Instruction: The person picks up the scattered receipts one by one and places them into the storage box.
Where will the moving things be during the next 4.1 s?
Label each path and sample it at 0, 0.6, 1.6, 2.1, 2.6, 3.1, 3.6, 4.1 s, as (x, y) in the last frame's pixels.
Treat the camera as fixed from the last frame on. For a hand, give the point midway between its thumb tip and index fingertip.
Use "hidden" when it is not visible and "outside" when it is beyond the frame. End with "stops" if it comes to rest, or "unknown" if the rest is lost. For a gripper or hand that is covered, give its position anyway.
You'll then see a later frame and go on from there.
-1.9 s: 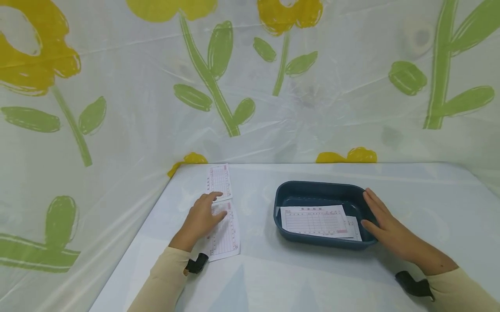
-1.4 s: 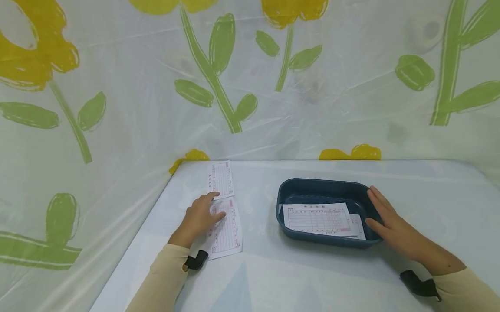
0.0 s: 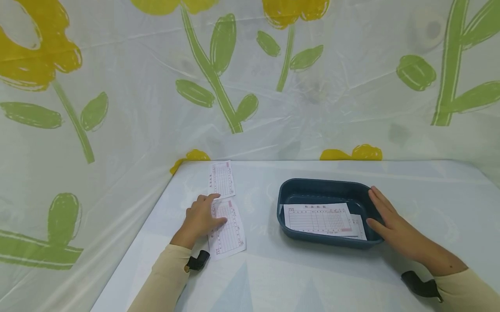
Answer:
white receipt with red print: (227, 227) (228, 229) (227, 227) (227, 226) (228, 224) (232, 222) (233, 221) (230, 217)
left hand: (221, 209) (220, 208) (215, 200) (217, 201) (218, 209) (219, 204) (220, 202) (219, 196)

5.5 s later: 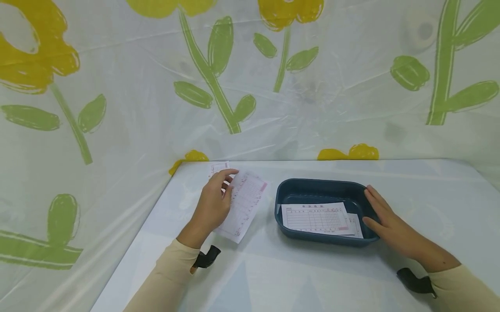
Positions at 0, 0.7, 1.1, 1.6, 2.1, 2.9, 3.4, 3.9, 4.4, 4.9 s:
white receipt with red print: (241, 206) (255, 200) (270, 199) (286, 204) (293, 208) (303, 207) (308, 207) (317, 211) (318, 212) (320, 216)
left hand: (233, 180) (247, 176) (264, 177) (281, 180) (293, 180) (303, 183) (312, 186) (321, 191) (324, 195) (322, 202)

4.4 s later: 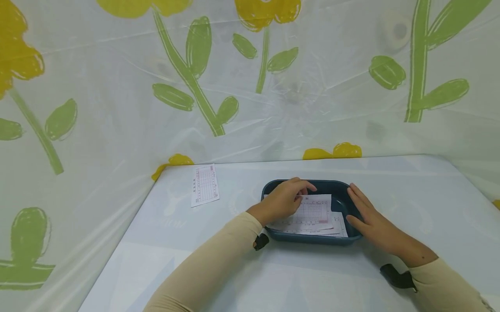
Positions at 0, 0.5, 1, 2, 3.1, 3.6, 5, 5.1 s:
left hand: (309, 196) (307, 202) (303, 209) (285, 177) (206, 176) (197, 189) (200, 197) (201, 196)

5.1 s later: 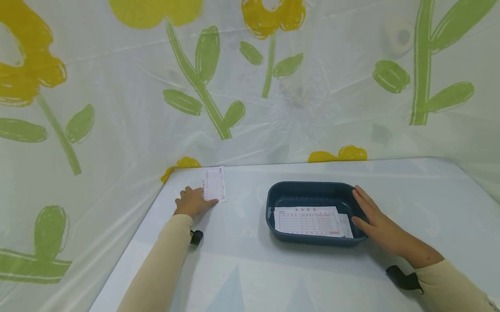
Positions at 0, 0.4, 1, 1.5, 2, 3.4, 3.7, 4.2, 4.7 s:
white receipt with red print: (214, 185) (217, 184) (222, 184) (223, 185) (223, 184) (236, 179) (247, 177) (266, 177) (299, 191)
left hand: (208, 197) (209, 197) (212, 197) (213, 196) (210, 190) (213, 178) (222, 174) (240, 171) (274, 179)

